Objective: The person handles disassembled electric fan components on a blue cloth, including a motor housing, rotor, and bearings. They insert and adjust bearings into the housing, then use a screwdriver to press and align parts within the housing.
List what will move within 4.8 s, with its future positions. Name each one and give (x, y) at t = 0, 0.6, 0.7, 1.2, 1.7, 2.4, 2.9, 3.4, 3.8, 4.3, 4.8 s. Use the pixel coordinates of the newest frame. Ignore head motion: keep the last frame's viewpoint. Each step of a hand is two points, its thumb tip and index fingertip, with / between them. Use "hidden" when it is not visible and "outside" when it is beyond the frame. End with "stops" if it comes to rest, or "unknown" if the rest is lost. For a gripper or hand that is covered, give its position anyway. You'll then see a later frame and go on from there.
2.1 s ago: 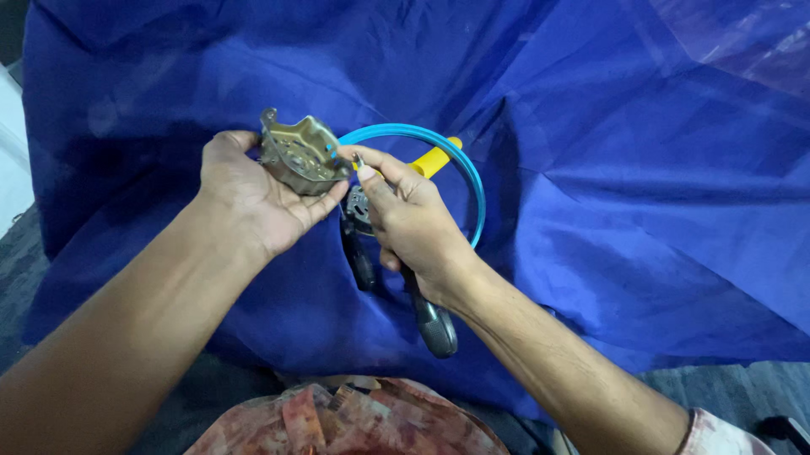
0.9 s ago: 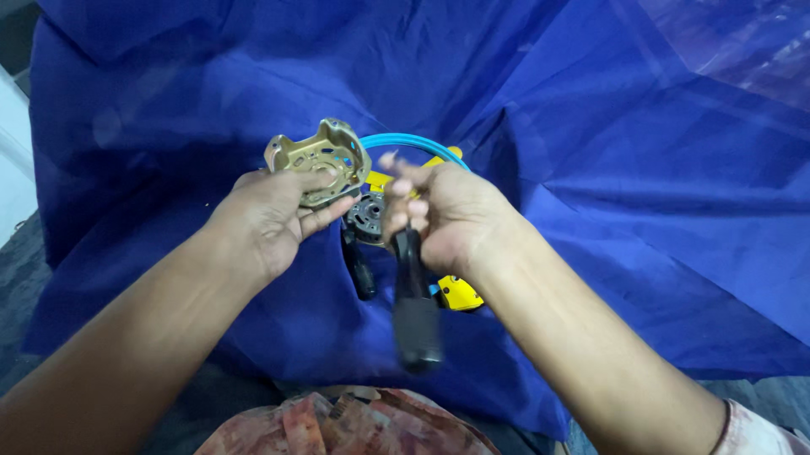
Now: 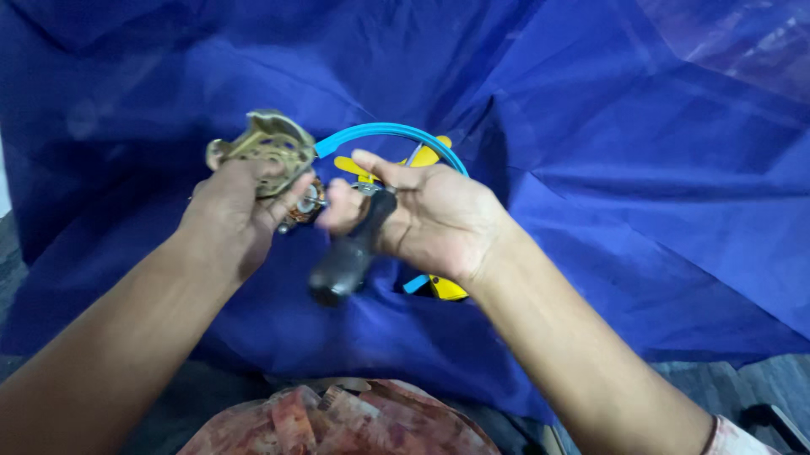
brass-coloured motor housing: (263, 153) (290, 164) (288, 157) (300, 158) (309, 169) (274, 171) (225, 154) (216, 141) (220, 152) (328, 192) (378, 214)
black-handled screwdriver: (359, 238) (419, 234) (412, 231) (390, 188) (362, 187) (356, 178) (404, 214) (400, 220) (391, 225) (401, 273) (401, 273)
left hand: (270, 165)/(268, 158) (227, 146)/(291, 143) (229, 141)/(285, 130) (249, 128)/(287, 139) (265, 132)/(312, 144) (271, 154)/(288, 159) (225, 163)/(212, 139) (153, 112)/(200, 124) (157, 123)/(212, 138) (303, 145)/(332, 160) (191, 198)/(175, 187)
right hand: (400, 176)/(377, 176) (388, 202)/(385, 190) (386, 217)/(395, 191) (392, 206)/(388, 171) (371, 211)/(364, 170) (361, 194)/(347, 187) (404, 217)/(400, 216) (400, 236)/(419, 204) (378, 243)/(397, 208) (325, 241)/(341, 134) (365, 254)/(396, 184)

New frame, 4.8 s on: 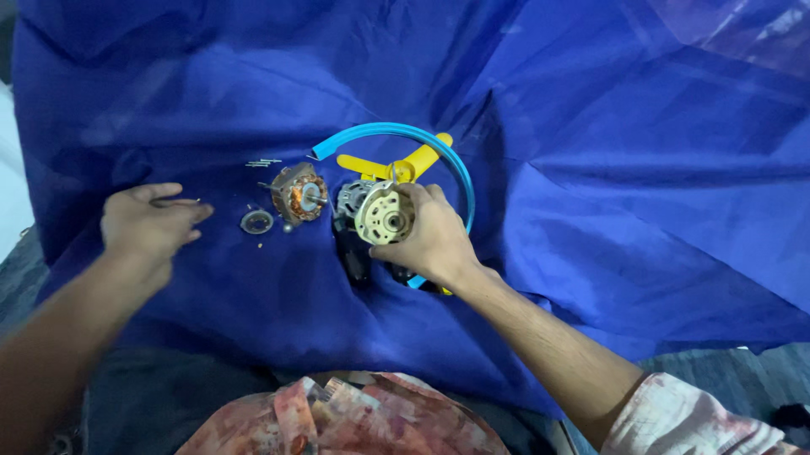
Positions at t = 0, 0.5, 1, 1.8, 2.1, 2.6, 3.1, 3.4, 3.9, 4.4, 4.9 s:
brass-coloured motor housing: (385, 215) (378, 209) (363, 204) (361, 190) (357, 186) (356, 185) (351, 167) (359, 166) (368, 150) (386, 184) (402, 167)
small round metal bearing: (287, 229) (292, 228) (325, 171) (362, 192) (356, 191) (355, 190) (354, 175) (358, 176) (373, 175) (387, 174) (400, 173)
left hand: (205, 203)/(190, 193) (295, 235)/(281, 228) (328, 181)/(318, 167) (368, 213)/(364, 177) (358, 208)/(354, 177) (341, 198)/(350, 176) (301, 89)/(317, 124) (325, 130)/(354, 135) (336, 116)/(363, 125) (359, 159)/(379, 168) (365, 150)/(386, 152)
right hand: (373, 255)/(402, 185) (368, 250)/(396, 182) (352, 241)/(382, 172) (344, 228)/(363, 154) (334, 223)/(359, 155) (332, 223)/(357, 153) (332, 211)/(366, 137) (341, 195)/(383, 138) (376, 161)/(380, 142) (390, 193)/(389, 174) (400, 179)/(401, 146)

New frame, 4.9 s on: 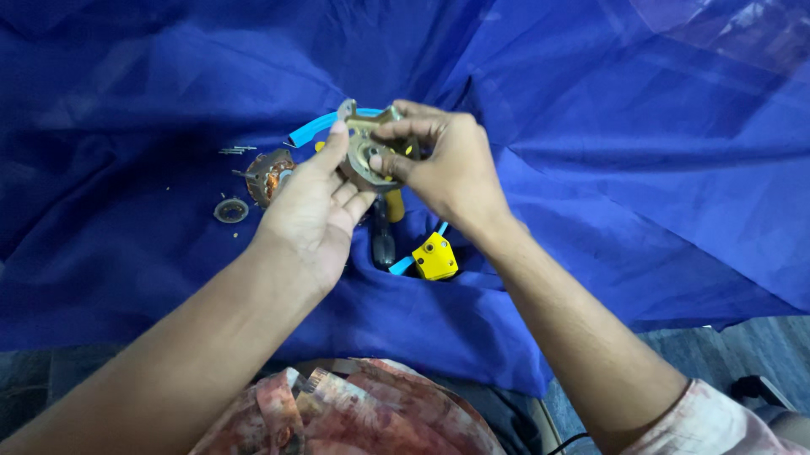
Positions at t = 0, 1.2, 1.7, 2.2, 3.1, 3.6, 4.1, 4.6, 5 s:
brass-coloured motor housing: (376, 148) (368, 128) (360, 136) (354, 148) (272, 247) (265, 254) stops
small round metal bearing: (375, 153) (370, 133) (361, 144) (352, 154) (274, 252) (266, 258) stops
silver bearing retainer cup: (230, 211) (230, 211) (230, 211) (230, 211) (230, 211) (224, 212) (233, 136) (294, 90) (316, 82)
toothed metal spring washer: (230, 211) (230, 211) (230, 211) (230, 211) (230, 211) (224, 212) (233, 137) (296, 91) (298, 97)
left hand: (336, 130)/(359, 132) (309, 117)/(347, 119) (308, 123)/(345, 124) (301, 136)/(332, 128) (205, 205)/(191, 193) (224, 219)/(209, 216) (230, 137)/(229, 134) (286, 90)/(279, 79) (283, 73)/(315, 88)
right hand: (374, 161)/(374, 125) (374, 142)/(381, 114) (365, 142)/(371, 131) (364, 143)/(381, 101) (307, 239)/(307, 238) (295, 244)/(299, 243) (295, 166)/(287, 171) (335, 88)/(302, 101) (325, 102)/(331, 97)

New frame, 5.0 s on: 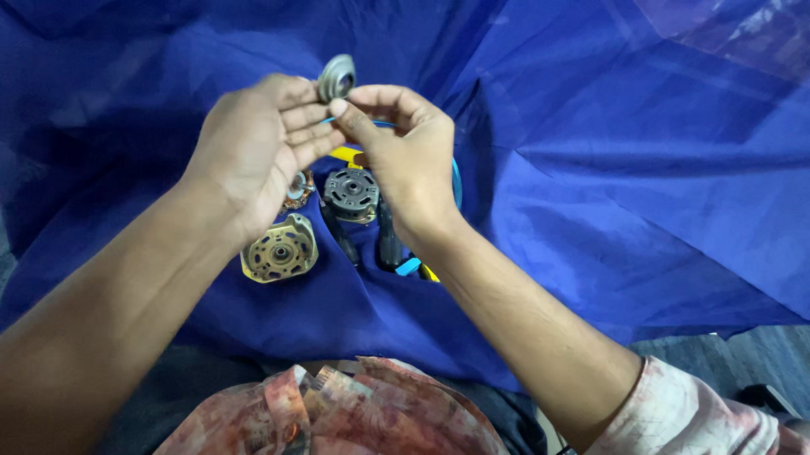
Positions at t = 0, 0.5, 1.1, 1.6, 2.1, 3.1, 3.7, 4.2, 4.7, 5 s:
silver bearing retainer cup: (335, 78) (339, 99) (382, 92) (380, 112) (371, 118) (362, 85) (350, 86) (314, 40) (325, 27) (330, 21)
toothed metal spring washer: (318, 93) (320, 100) (321, 107) (325, 82) (339, 68) (357, 50) (365, 49) (357, 22) (366, 3) (377, 1)
left hand: (300, 74)/(330, 89) (325, 92)/(338, 108) (305, 105)/(320, 106) (311, 88)/(310, 90) (325, 78)/(326, 74) (309, 42)/(325, 40) (348, 53)/(336, 32) (307, 36)/(321, 27) outside outside
right hand: (340, 103)/(345, 98) (326, 119)/(340, 71) (398, 82)/(382, 90) (401, 96)/(363, 104) (393, 100)/(364, 120) (380, 39)/(355, 54) (385, 41)/(359, 56) (376, 22)/(361, 36) outside/(393, 1) outside

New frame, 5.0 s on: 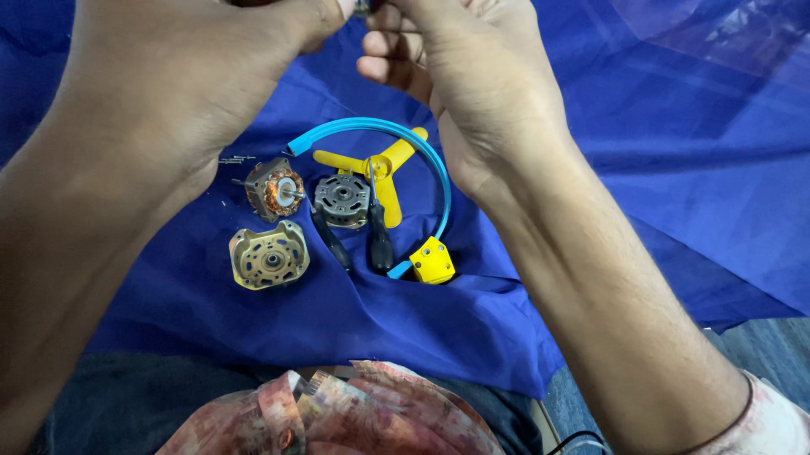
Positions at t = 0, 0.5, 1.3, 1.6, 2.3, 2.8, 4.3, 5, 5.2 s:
silver bearing retainer cup: (316, 27) (330, 11) (333, 17) (335, 15) (340, 16) (363, 41) (303, 109) (291, 137) (293, 136)
toothed metal spring washer: (362, 5) outside (343, 2) outside (367, 2) (388, 24) (329, 109) (314, 128) (317, 127)
left hand: (337, 3)/outside outside/(317, 6) outside/(330, 10) outside/(330, 3) outside/(334, 7) (353, 26)/(336, 35) (311, 112)/(311, 123) (293, 138)/(306, 142) (294, 142)/(305, 144)
right hand: outside outside outside/(362, 1) outside outside outside (372, 135)/(370, 113) (344, 124)/(331, 136) (340, 129)/(329, 139)

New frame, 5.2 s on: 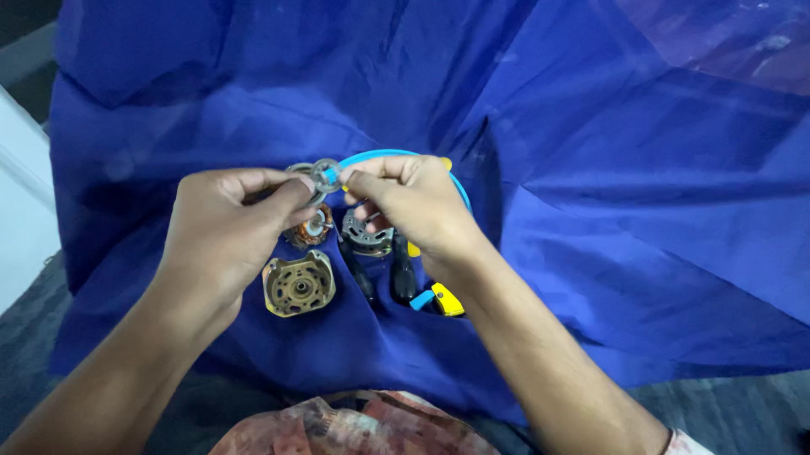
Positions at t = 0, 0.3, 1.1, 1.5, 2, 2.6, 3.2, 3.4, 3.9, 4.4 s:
silver bearing retainer cup: (304, 185) (307, 168) (307, 157) (305, 158) (313, 165) (299, 170) (304, 192) (299, 199) (285, 207) (272, 241)
toothed metal spring washer: (327, 176) (333, 158) (305, 162) (305, 159) (312, 164) (299, 170) (307, 188) (299, 194) (285, 204) (272, 238)
left hand: (305, 191)/(316, 190) (300, 184)/(305, 163) (294, 165)/(311, 154) (299, 171)/(310, 156) (304, 173)/(312, 155) (275, 164)/(283, 161) (283, 180)/(283, 207) (278, 190)/(286, 208) (262, 199)/(274, 211) (253, 239)/(253, 248)
right hand: (348, 177)/(338, 185) (357, 158)/(345, 169) (327, 178)/(316, 159) (323, 174)/(316, 160) (322, 166)/(329, 157) (314, 195)/(305, 161) (329, 185)/(312, 195) (328, 193)/(314, 199) (313, 202)/(300, 210) (307, 235)/(302, 244)

